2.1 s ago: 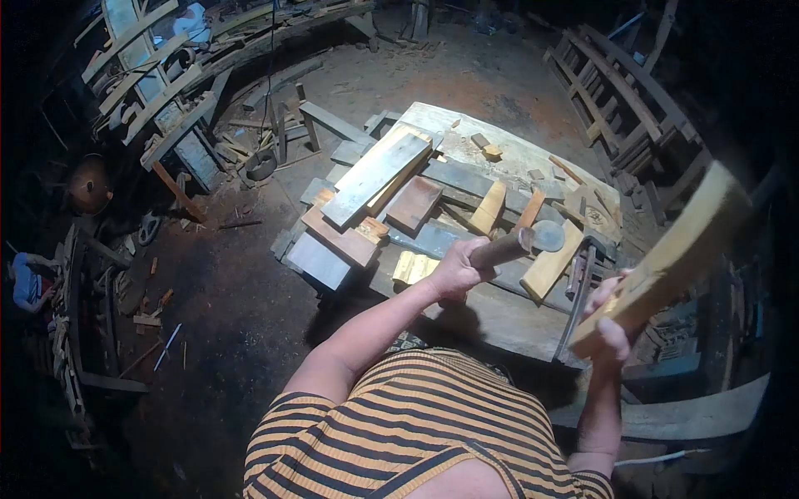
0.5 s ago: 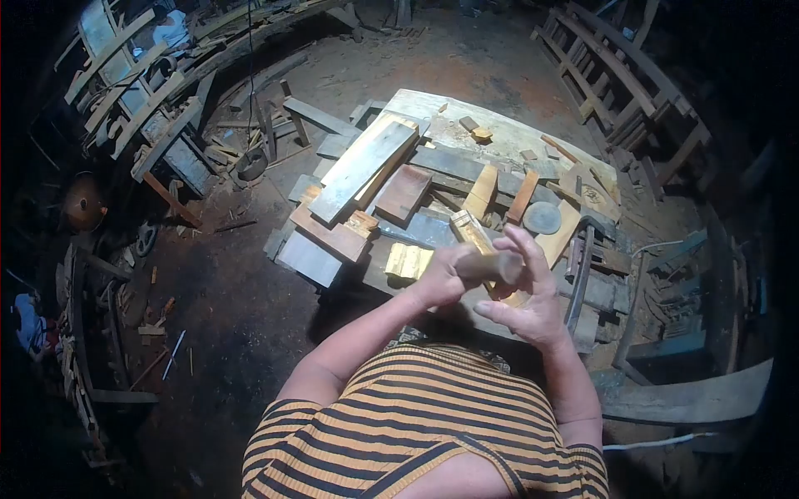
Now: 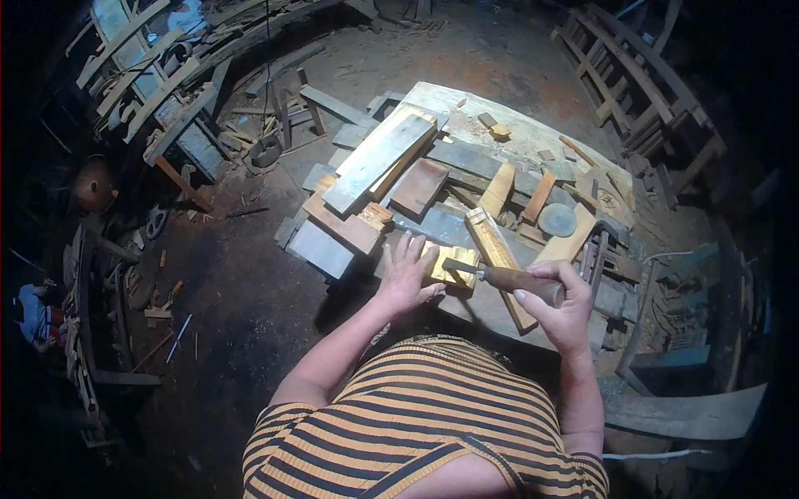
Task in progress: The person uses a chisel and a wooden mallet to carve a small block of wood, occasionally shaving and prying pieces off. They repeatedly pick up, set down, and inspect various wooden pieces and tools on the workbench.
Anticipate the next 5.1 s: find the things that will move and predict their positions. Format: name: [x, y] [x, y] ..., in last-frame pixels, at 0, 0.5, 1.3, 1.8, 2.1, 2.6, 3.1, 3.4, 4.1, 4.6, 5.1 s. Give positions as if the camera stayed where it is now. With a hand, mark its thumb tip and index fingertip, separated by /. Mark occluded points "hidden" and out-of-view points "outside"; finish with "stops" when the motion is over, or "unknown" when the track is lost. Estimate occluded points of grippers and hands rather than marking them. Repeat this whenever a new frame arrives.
wooden-handled chisel: [502, 278] [510, 284] [503, 250] [503, 259] [490, 258] [500, 261] [484, 248] [494, 253] [489, 253] [462, 242] [442, 224]
long wooden mallet stick: [502, 267] [502, 267] [502, 267] [502, 267] [502, 267] [502, 267] [505, 262] [686, 264] [613, 247] [507, 273] [503, 264]
small carved yellow wood block: [447, 266] [443, 261] [446, 265] [445, 265] [447, 264] [431, 259] stops
left hand: [438, 285]/[434, 249] [435, 281]/[434, 268] [434, 284]/[428, 241] [435, 284]/[426, 239] [436, 282]/[426, 238] [513, 272]/[501, 253] [500, 258]/[499, 236] [503, 263]/[499, 249] [501, 264]/[498, 247] [492, 247]/[487, 231] [472, 241]/[456, 229]
right hand: [521, 293]/[534, 273] [541, 302]/[552, 284] [537, 237]/[548, 233] [538, 252]/[548, 246] [513, 250]/[530, 244] [587, 272]/[555, 232] [507, 302]/[528, 281] [661, 297]/[657, 250] [583, 318]/[601, 266] [507, 308]/[527, 290] [505, 307]/[530, 292]

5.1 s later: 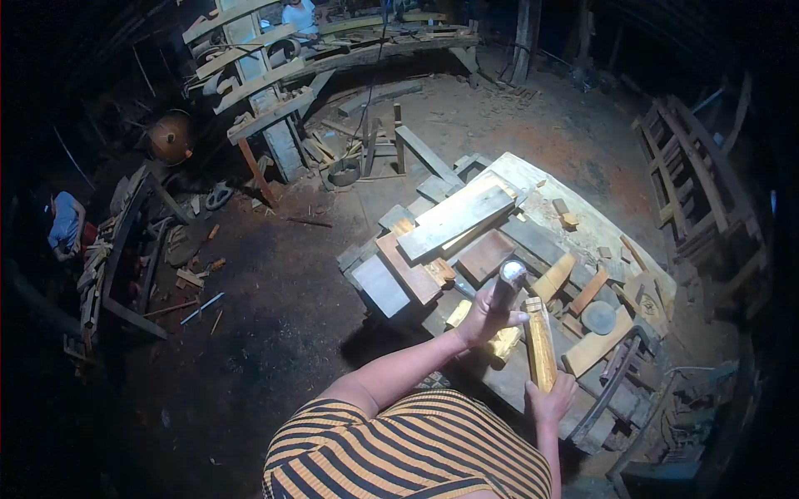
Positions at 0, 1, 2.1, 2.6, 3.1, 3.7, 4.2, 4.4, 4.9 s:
wooden-handled chisel: [502, 298] [512, 320] [512, 327] [522, 337] [522, 332] [518, 320] stops
long wooden mallet stick: [541, 347] [542, 350] [543, 352] [580, 346] [602, 343] [550, 349] [551, 359] stops
left hand: [524, 320]/[512, 306] [532, 339]/[534, 317] [532, 344]/[530, 324] [537, 357]/[534, 343] [538, 351]/[540, 334] [535, 343]/[544, 317] [536, 341]/[541, 317] [535, 340]/[542, 315] [538, 340]/[531, 325]
right hand: [529, 386]/[556, 378] [531, 387]/[555, 380] [533, 389]/[555, 378] [577, 421]/[612, 376] [570, 410]/[601, 372] [540, 382]/[565, 372] [526, 403]/[550, 382] [495, 432]/[496, 425] [488, 432]/[493, 425]

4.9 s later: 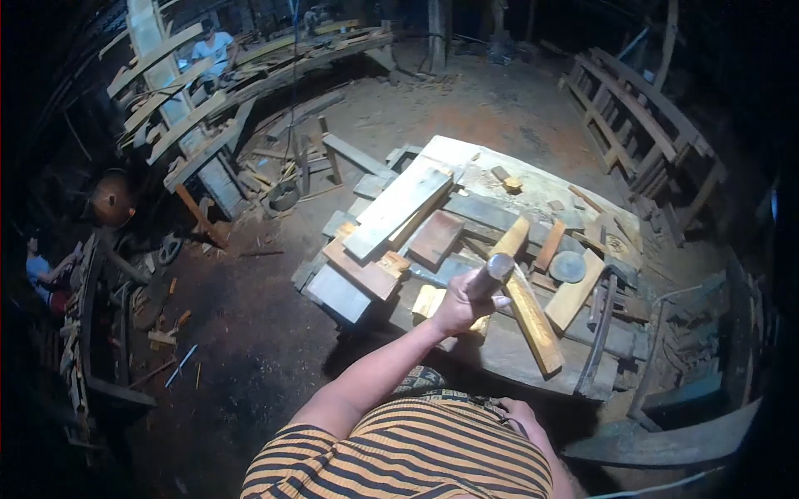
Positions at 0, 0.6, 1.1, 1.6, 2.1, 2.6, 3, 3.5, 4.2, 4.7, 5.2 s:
left hand: [508, 301]/[496, 288] [500, 300]/[500, 273] [497, 303]/[497, 281] [496, 294]/[495, 269] [496, 296]/[495, 270] [499, 295]/[484, 285] [499, 295]/[487, 273] [498, 296]/[485, 279] [496, 298]/[497, 271] [495, 297]/[493, 269] [498, 293]/[483, 282]

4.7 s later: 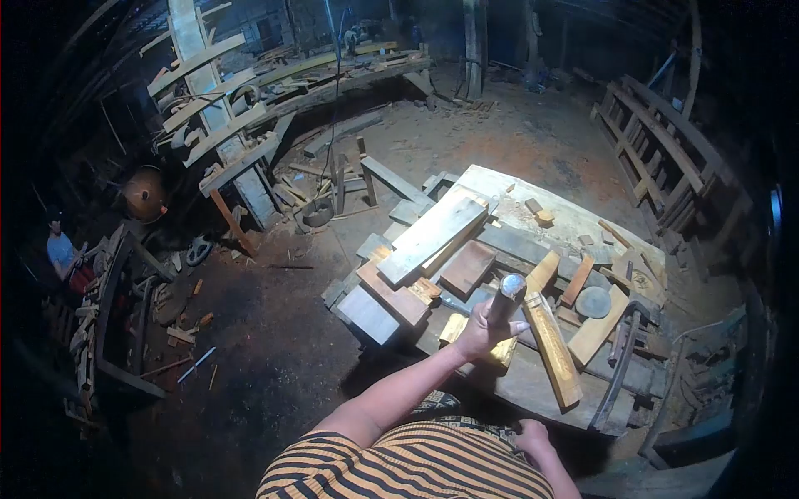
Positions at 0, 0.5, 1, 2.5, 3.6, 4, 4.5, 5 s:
wooden-handled chisel: [499, 312] [500, 311] [504, 315] [520, 333] [463, 302] [520, 345] [526, 345] [515, 358]
long wooden mallet stick: [553, 351] [553, 351] [553, 351] [723, 319] [539, 328] stops
left hand: [521, 330]/[522, 302] [525, 326]/[511, 315] [525, 332]/[525, 311] [537, 347]/[530, 338] [491, 316]/[476, 316] [532, 356]/[538, 338] [476, 362]/[484, 323] [473, 359]/[484, 333]
right hand: [513, 435]/[517, 428] [509, 435]/[512, 428] [518, 427]/[520, 420] [652, 396]/[678, 336] [534, 367]/[558, 350] [516, 359]/[547, 301] [521, 348]/[540, 335] [506, 367]/[526, 353]

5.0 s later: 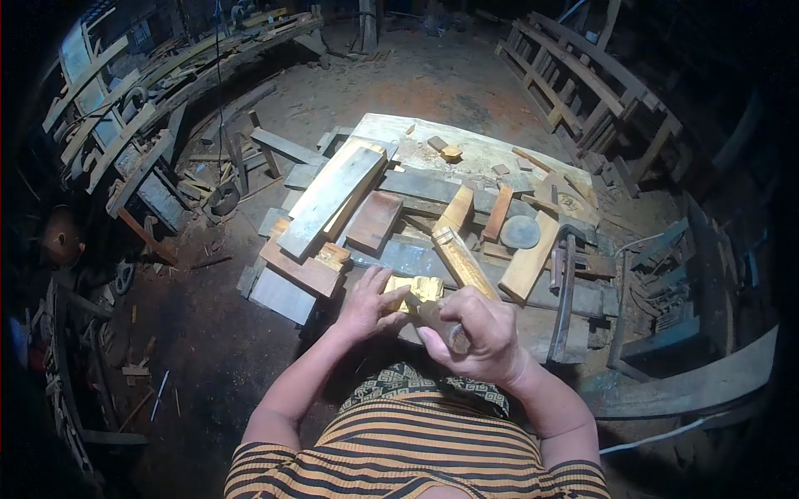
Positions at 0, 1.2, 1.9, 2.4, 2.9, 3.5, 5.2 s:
wooden-handled chisel: [437, 321] [526, 294] [513, 303] [512, 298] [492, 300] [462, 289] [476, 281]
long wooden mallet stick: [468, 273] [468, 273] [468, 273] [468, 273] [468, 273] [468, 273] [637, 244]
small carved yellow wood block: [413, 294] [404, 300] [408, 261] [422, 281] [421, 300] [415, 300] [408, 298]
left hand: [401, 319]/[405, 289] [395, 319]/[396, 279] [405, 291]/[385, 245] [405, 307]/[397, 265] [399, 316]/[404, 277] [403, 319]/[403, 275] [485, 295]/[487, 273]
right hand: [429, 331]/[448, 313] [572, 314]/[566, 313] [537, 324]/[539, 320] [541, 320]/[547, 315] [540, 303]/[550, 289] [495, 268]/[512, 266] [610, 337]/[621, 275]

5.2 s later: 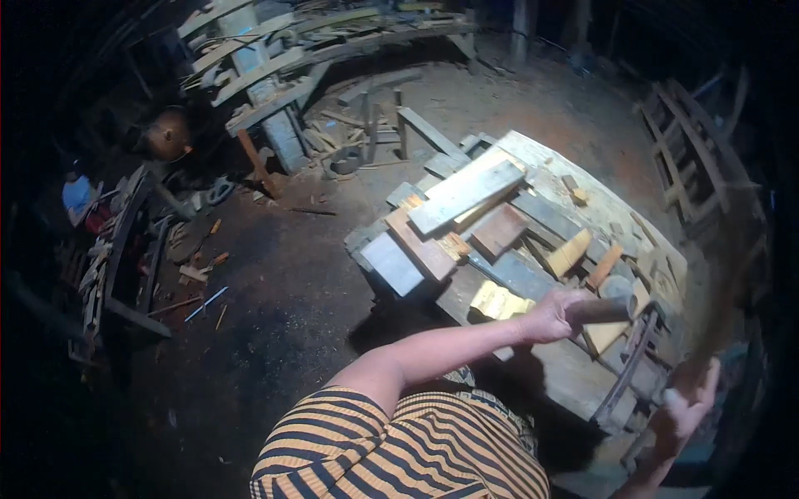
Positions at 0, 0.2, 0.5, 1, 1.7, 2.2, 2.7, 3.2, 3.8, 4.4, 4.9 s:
wooden-handled chisel: [577, 313] [578, 309] [577, 308] [505, 253] [478, 250] [477, 253] [477, 252] [485, 249] [490, 252] [495, 258] [488, 255]
long wooden mallet stick: [714, 318] [635, 321] [670, 356] [614, 344] [549, 357] [548, 354] [544, 356] [544, 358] [569, 340] [544, 201] [587, 211]
left hand: [579, 329]/[589, 310] [573, 328]/[587, 310] [581, 330]/[587, 311] [523, 260]/[517, 256] [490, 242]/[487, 248] [492, 248]/[487, 244] [500, 256]/[490, 251] [507, 258]/[498, 253] [512, 262]/[503, 258] [518, 273]/[509, 267] [512, 268]/[502, 261]
right hand: [665, 399]/[690, 350] [628, 401]/[660, 358] [644, 401]/[670, 357] [590, 400]/[600, 375] [531, 398]/[543, 384] [529, 399]/[544, 386] [525, 402]/[541, 386] [525, 402]/[543, 386] [564, 392]/[583, 367] [582, 261]/[598, 232] [584, 307]/[605, 274]

